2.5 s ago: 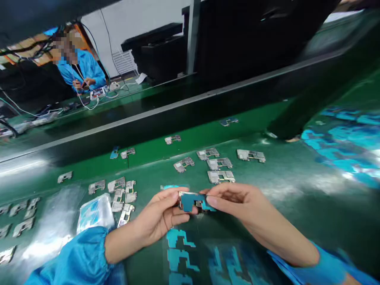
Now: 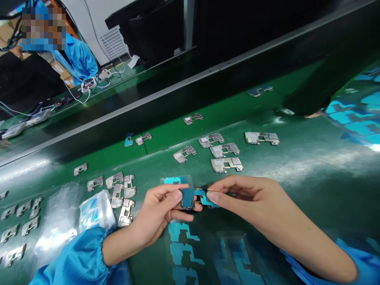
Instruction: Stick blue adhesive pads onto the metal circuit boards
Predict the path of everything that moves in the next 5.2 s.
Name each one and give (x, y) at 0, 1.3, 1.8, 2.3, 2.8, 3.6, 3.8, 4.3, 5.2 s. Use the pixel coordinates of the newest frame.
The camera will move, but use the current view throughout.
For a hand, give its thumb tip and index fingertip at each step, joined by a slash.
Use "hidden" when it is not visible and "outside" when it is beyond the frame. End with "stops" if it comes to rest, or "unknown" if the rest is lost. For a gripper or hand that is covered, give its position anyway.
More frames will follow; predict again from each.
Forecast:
metal circuit board: (195, 199) (182, 209) (118, 143) stops
metal circuit board: (144, 139) (144, 139) (144, 139) (159, 121) (155, 247) (138, 226) (157, 223) (161, 228) (152, 238)
metal circuit board: (193, 119) (193, 119) (193, 119) (193, 119) (208, 111) (263, 165) stops
blue adhesive pad: (195, 197) (182, 206) (142, 167) (120, 145) stops
blue adhesive pad: (180, 231) (180, 231) (180, 231) (180, 231) (180, 231) (180, 231) (180, 231) (179, 226) (174, 217)
left hand: (183, 192)/(189, 188) (193, 200)/(189, 202) (119, 136)/(118, 134) (159, 138)/(157, 134) (152, 248)/(158, 231) (163, 215)/(167, 214) (186, 263)/(184, 208) (187, 263)/(185, 208) (177, 239)/(177, 207)
right hand: (206, 192)/(209, 199) (199, 184)/(196, 188) (216, 174)/(212, 177) (246, 173)/(235, 159) (204, 113)/(216, 100) (207, 229)/(198, 210) (196, 237)/(187, 221) (201, 254)/(187, 251) (185, 208)/(188, 205)

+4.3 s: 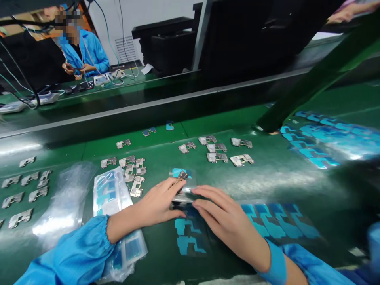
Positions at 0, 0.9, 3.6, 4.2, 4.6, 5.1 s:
metal circuit board: (180, 178) (183, 187) hidden (186, 185) (185, 187) (183, 188)
blue adhesive pad: (183, 194) (184, 183) (182, 180) (186, 183) (184, 188) (184, 188)
left hand: (186, 219)/(188, 181) (183, 198)/(183, 179) unknown
right hand: (201, 206)/(190, 205) (192, 175)/(192, 177) (191, 177)/(190, 176) (193, 178)/(192, 179) (192, 180)/(190, 184) (193, 180)/(191, 186)

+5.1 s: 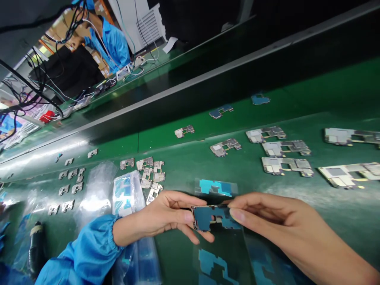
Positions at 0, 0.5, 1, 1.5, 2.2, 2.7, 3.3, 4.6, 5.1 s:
metal circuit board: (210, 218) (210, 219) (210, 217) (214, 216) (214, 217) (213, 216) (212, 214) outside outside
blue adhesive pad: (211, 216) (211, 217) (211, 215) (215, 214) (214, 215) (213, 214) (214, 213) outside outside
left hand: (196, 218)/(208, 206) (196, 220)/(211, 210) (194, 217)/(206, 208) (193, 216)/(202, 207) (196, 215)/(204, 207) (197, 214)/(203, 206) (197, 215)/(201, 206) outside/(354, 171) outside

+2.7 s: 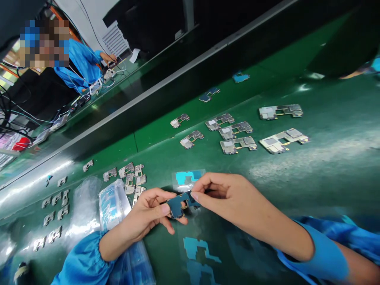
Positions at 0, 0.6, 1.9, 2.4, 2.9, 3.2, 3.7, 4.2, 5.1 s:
metal circuit board: (181, 204) (182, 203) (283, 131) (278, 135) (295, 132) (282, 140) (237, 157) (235, 159) (193, 109)
blue adhesive pad: (181, 203) (182, 201) (283, 128) (276, 130) (292, 130) (278, 137) (234, 156) (232, 159) (192, 109)
left hand: (170, 207)/(176, 199) (172, 208)/(176, 199) (283, 161)/(251, 142) (280, 178)/(274, 152) (323, 96)/(273, 102) (279, 101)/(259, 127) (221, 152)/(225, 150) (215, 143)/(215, 143) (194, 87)/(189, 86)
right hand: (193, 195)/(194, 199) (193, 193)/(193, 197) (350, 100)/(280, 132) (299, 120)/(278, 152) (340, 129)/(245, 121) (335, 135)/(251, 132) (253, 165)/(218, 158) (249, 163)/(215, 155) (222, 158)/(207, 154)

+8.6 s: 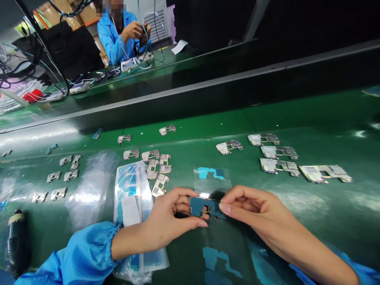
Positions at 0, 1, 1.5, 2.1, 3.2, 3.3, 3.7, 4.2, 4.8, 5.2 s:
metal circuit board: (205, 208) (206, 207) (210, 206) (216, 207) (223, 205) (224, 205) (224, 204) (213, 219) (220, 167) (224, 137)
metal circuit board: (167, 129) (167, 129) (167, 129) (167, 129) (167, 129) (167, 129) (167, 129) (167, 129) (167, 129) (230, 112)
blue adhesive pad: (205, 207) (206, 206) (209, 205) (215, 206) (224, 204) (224, 204) (223, 203) (212, 215) (219, 165) (224, 136)
left hand: (211, 229)/(198, 196) (210, 227)/(197, 198) (208, 223)/(200, 199) (199, 206)/(200, 205) (199, 208)/(199, 206) (198, 207)/(200, 206) (200, 207)/(202, 205) (206, 209)/(191, 208) (200, 103)/(193, 101) (213, 126)/(210, 121)
right hand: (218, 208)/(223, 211) (217, 210)/(222, 212) (217, 209)/(222, 212) (220, 208)/(225, 213) (225, 205)/(228, 214) (225, 205)/(226, 213) (221, 204)/(222, 209) (206, 210)/(202, 199) (243, 171)/(231, 166) (217, 180)/(208, 167)

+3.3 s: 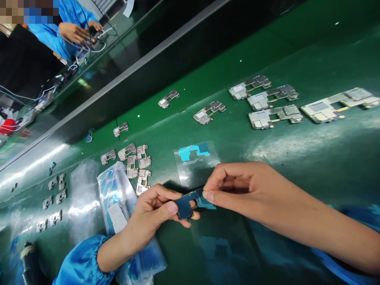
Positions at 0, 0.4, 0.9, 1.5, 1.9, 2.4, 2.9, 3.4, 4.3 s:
metal circuit board: (191, 203) (191, 203) (183, 227) (177, 153) (173, 110) (169, 61) stops
metal circuit board: (169, 99) (169, 99) (169, 99) (169, 99) (190, 64) (140, 164) hidden hidden (155, 156)
blue adhesive pad: (192, 202) (191, 202) (182, 223) (176, 152) (173, 109) (169, 61) stops
blue adhesive pad: (194, 151) (194, 151) (194, 151) (194, 151) (194, 151) (194, 151) (183, 170) hidden hidden
left hand: (176, 204)/(179, 201) (178, 203)/(181, 200) (182, 205)/(174, 203) (159, 73)/(152, 74) (184, 97)/(179, 92) (157, 165)/(152, 144) (165, 171)/(168, 160) (187, 187)/(180, 173) (174, 168)/(162, 147)
right hand: (205, 194)/(209, 203) (202, 191)/(206, 197) (186, 204)/(181, 191) (218, 145)/(208, 141) (198, 161)/(186, 149) (195, 166)/(195, 149) (194, 170)/(195, 168) (186, 186)/(184, 168) (202, 168)/(200, 168)

